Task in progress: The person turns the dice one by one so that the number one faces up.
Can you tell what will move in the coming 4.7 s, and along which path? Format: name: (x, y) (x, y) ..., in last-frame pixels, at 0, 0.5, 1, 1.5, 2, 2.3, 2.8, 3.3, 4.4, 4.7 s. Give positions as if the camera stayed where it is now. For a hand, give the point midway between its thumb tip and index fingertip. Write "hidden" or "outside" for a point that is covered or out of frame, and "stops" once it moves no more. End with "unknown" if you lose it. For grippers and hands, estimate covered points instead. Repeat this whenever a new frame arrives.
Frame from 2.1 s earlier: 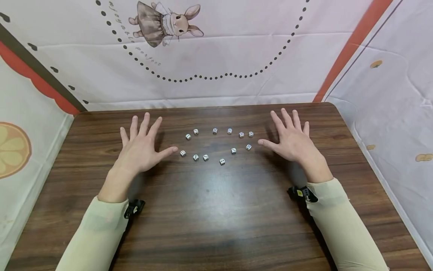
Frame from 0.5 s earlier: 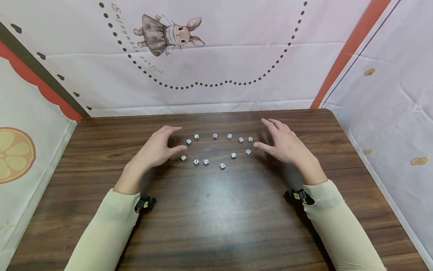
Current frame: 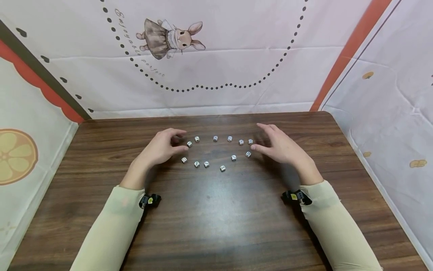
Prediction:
left hand: (183, 140) (186, 142) (187, 144) (186, 145) (186, 147) stops
right hand: (253, 135) (250, 136) (248, 140) (247, 142) (246, 142) (246, 143) (245, 144) (246, 144) (248, 141) (248, 141)

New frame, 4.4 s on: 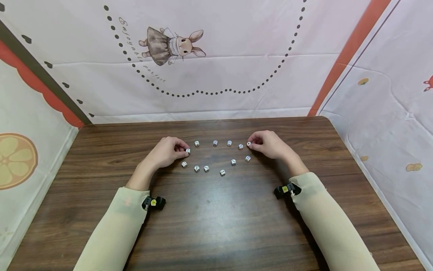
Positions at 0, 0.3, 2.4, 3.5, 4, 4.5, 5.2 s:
right hand: (247, 145) (247, 144) (250, 145) (246, 159) stops

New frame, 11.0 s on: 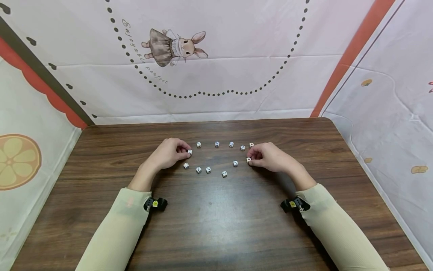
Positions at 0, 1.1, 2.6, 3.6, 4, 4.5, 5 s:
right hand: (247, 162) (245, 147) (238, 148) stops

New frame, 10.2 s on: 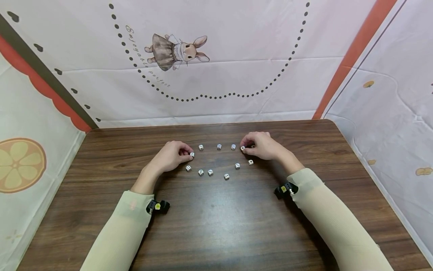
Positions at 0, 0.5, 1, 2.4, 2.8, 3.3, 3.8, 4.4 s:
right hand: (240, 149) (241, 150) (240, 150) (230, 149) stops

